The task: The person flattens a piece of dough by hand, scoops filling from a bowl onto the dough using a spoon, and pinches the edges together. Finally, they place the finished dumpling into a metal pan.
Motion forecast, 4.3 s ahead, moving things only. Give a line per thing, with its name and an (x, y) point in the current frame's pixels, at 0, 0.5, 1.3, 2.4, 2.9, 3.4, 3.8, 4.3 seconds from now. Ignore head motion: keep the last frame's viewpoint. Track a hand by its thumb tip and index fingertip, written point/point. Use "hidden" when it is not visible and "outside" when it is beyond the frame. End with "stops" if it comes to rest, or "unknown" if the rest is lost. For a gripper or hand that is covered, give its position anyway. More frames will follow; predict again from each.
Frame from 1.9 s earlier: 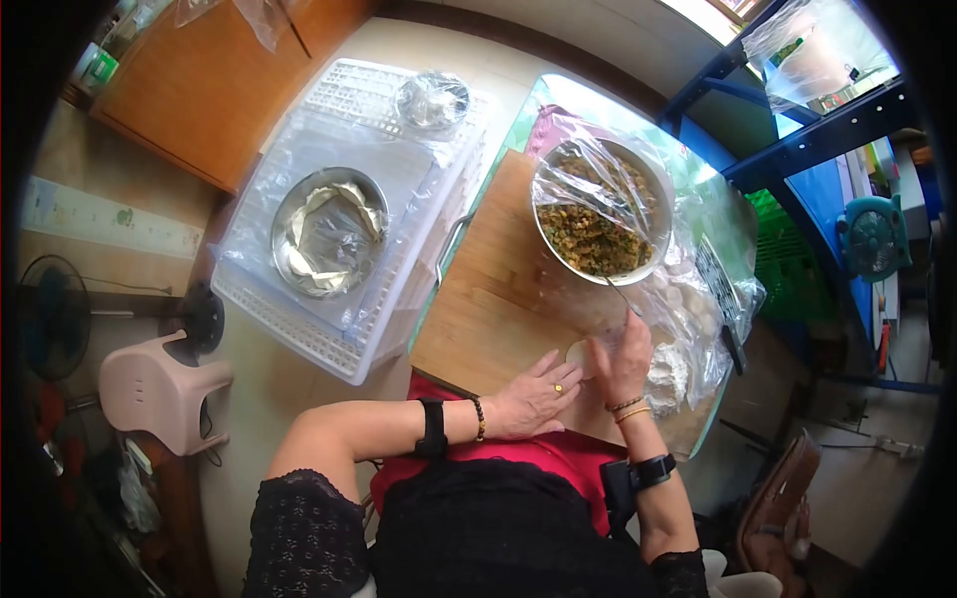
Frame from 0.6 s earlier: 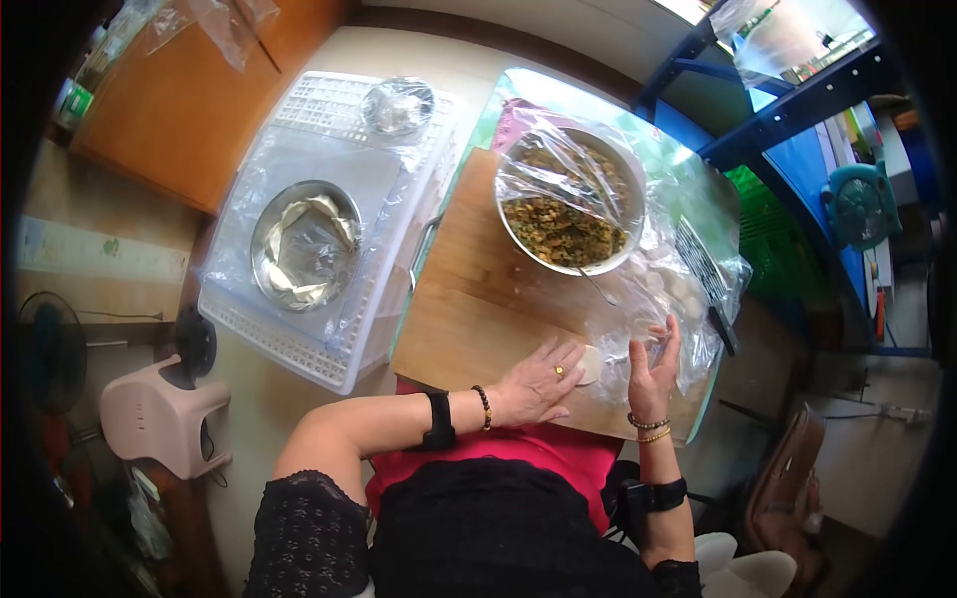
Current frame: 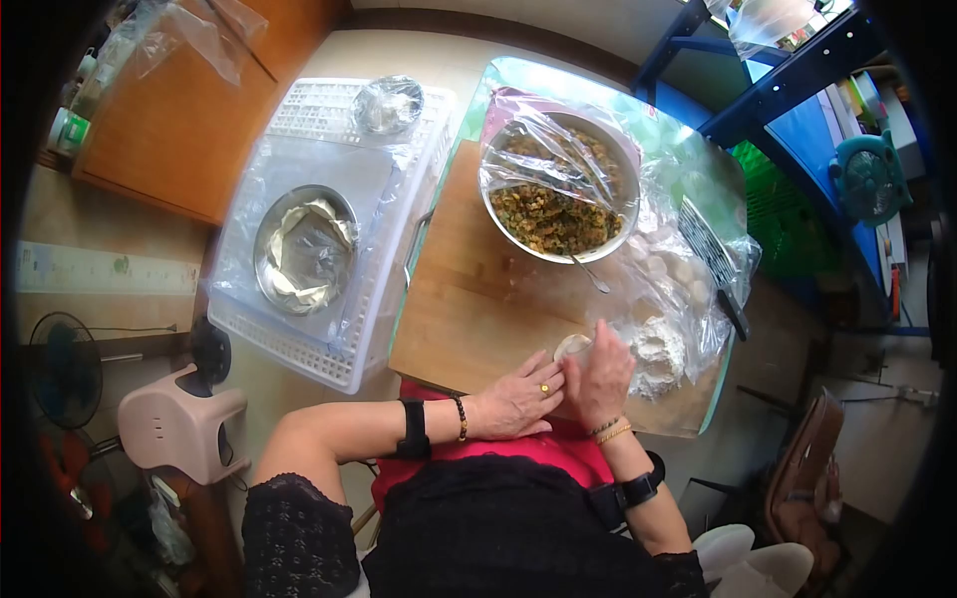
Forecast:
clear glass cup: (588, 360) (584, 358) (615, 320) (656, 370) (564, 364) (640, 371) (642, 371) (659, 383)
left hand: (546, 431)/(561, 390) (546, 429)/(559, 389) (547, 393)/(552, 344) (565, 393)/(586, 348) (532, 421)/(549, 387) (537, 400)/(561, 370) (557, 359)/(550, 340) (554, 347)/(545, 342)
right hand: (568, 358)/(600, 319) (561, 357)/(591, 317) (599, 317)/(644, 285) (638, 377)/(685, 347) (553, 372)/(574, 327) (624, 381)/(663, 342) (624, 379)/(667, 343) (639, 390)/(684, 361)

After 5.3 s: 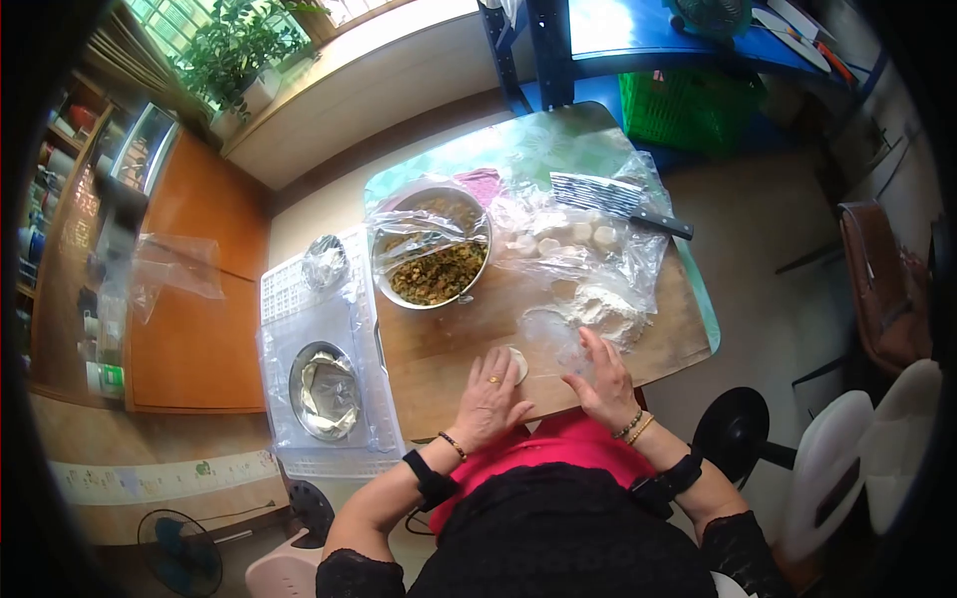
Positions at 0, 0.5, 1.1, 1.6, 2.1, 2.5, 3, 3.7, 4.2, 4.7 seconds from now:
round white dough wrapper: (510, 366) (512, 361) (513, 354) (501, 358) (489, 361) (485, 358) (507, 359) (497, 365) (492, 367) (487, 368)
clear glass cup: (576, 357) (573, 354) (526, 355) (516, 328) (501, 334) (517, 310) (515, 349) (514, 321) (502, 333) (497, 326)
left hand: (525, 398)/(516, 361) (547, 386)/(537, 350) (526, 421)/(526, 389) (525, 417)/(516, 380) (516, 416)/(501, 381) (513, 403)/(492, 367) (529, 431)/(522, 397) (521, 429)/(511, 393) (514, 431)/(503, 396) (506, 429)/(491, 392)
right hand: (566, 379)/(583, 328) (566, 374)/(579, 325) (525, 372)/(520, 327) (514, 346)/(513, 298) (498, 347)/(494, 300) (505, 323)/(513, 274) (510, 359)/(501, 318) (505, 334)/(504, 290) (497, 343)/(492, 302) (492, 337)/(485, 291)

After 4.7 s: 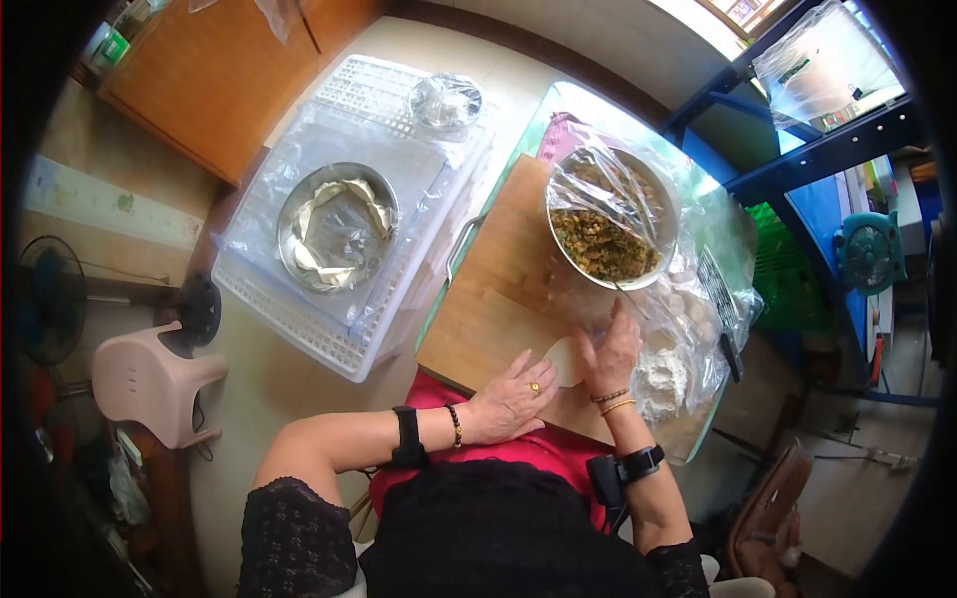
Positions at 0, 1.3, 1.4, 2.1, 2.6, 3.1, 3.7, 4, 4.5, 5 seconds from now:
clear glass cup: (600, 330) (607, 335) (612, 328) (606, 350) (623, 340) (617, 331) (624, 338) (589, 370) (588, 367) (588, 350)
left hand: (540, 426)/(555, 385) (553, 431)/(569, 391) (555, 427)/(567, 386) (557, 425)/(575, 383) (557, 437)/(573, 397) (551, 431)/(565, 391) (548, 416)/(557, 371) (560, 441)/(572, 403) (562, 435)/(572, 392) (554, 428)/(568, 387)
right hand: (582, 333)/(620, 296) (593, 340)/(625, 309) (595, 340)/(627, 305) (600, 363)/(627, 326) (601, 342)/(634, 311) (597, 335)/(631, 305) (609, 331)/(646, 303) (575, 379)/(598, 340) (581, 365)/(614, 328) (580, 359)/(601, 316)

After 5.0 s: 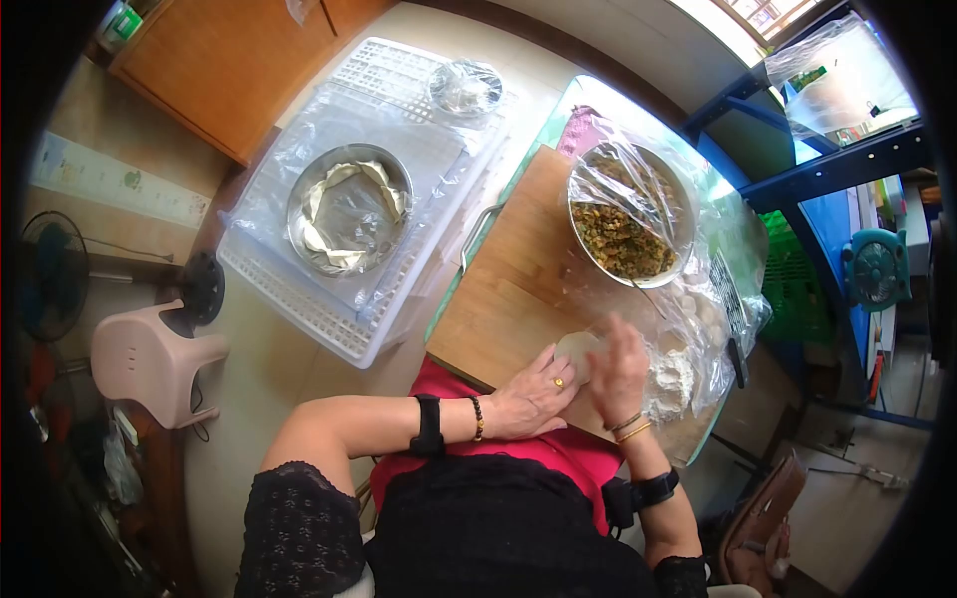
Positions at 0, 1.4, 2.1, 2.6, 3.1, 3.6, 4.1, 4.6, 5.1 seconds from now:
clear glass cup: (601, 347) (609, 356) (625, 327) (628, 317) (599, 367) (622, 347) (636, 330) (632, 319) (604, 365)
left hand: (563, 424)/(578, 383) (559, 433)/(574, 400) (556, 424)/(577, 389) (549, 405)/(564, 365) (558, 434)/(576, 399) (567, 424)/(582, 390) (559, 425)/(579, 385) (553, 419)/(574, 380) (556, 430)/(580, 397)
right hand: (592, 356)/(617, 313) (590, 359)/(628, 326) (604, 326)/(643, 296) (606, 314)/(639, 288) (582, 378)/(613, 342) (608, 352)/(645, 318) (618, 329)/(655, 307) (616, 316)/(654, 291) (596, 367)/(630, 336)

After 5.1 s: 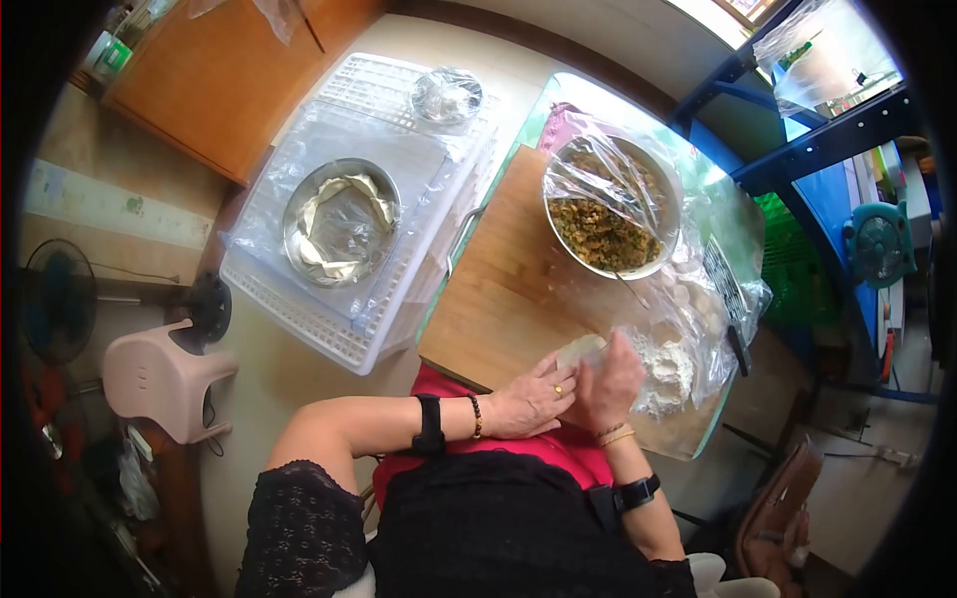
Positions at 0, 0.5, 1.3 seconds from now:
clear glass cup: (595, 360) (589, 352) (627, 340)
right hand: (588, 362)/(619, 329) (573, 352)/(599, 313) (610, 338)/(652, 308)

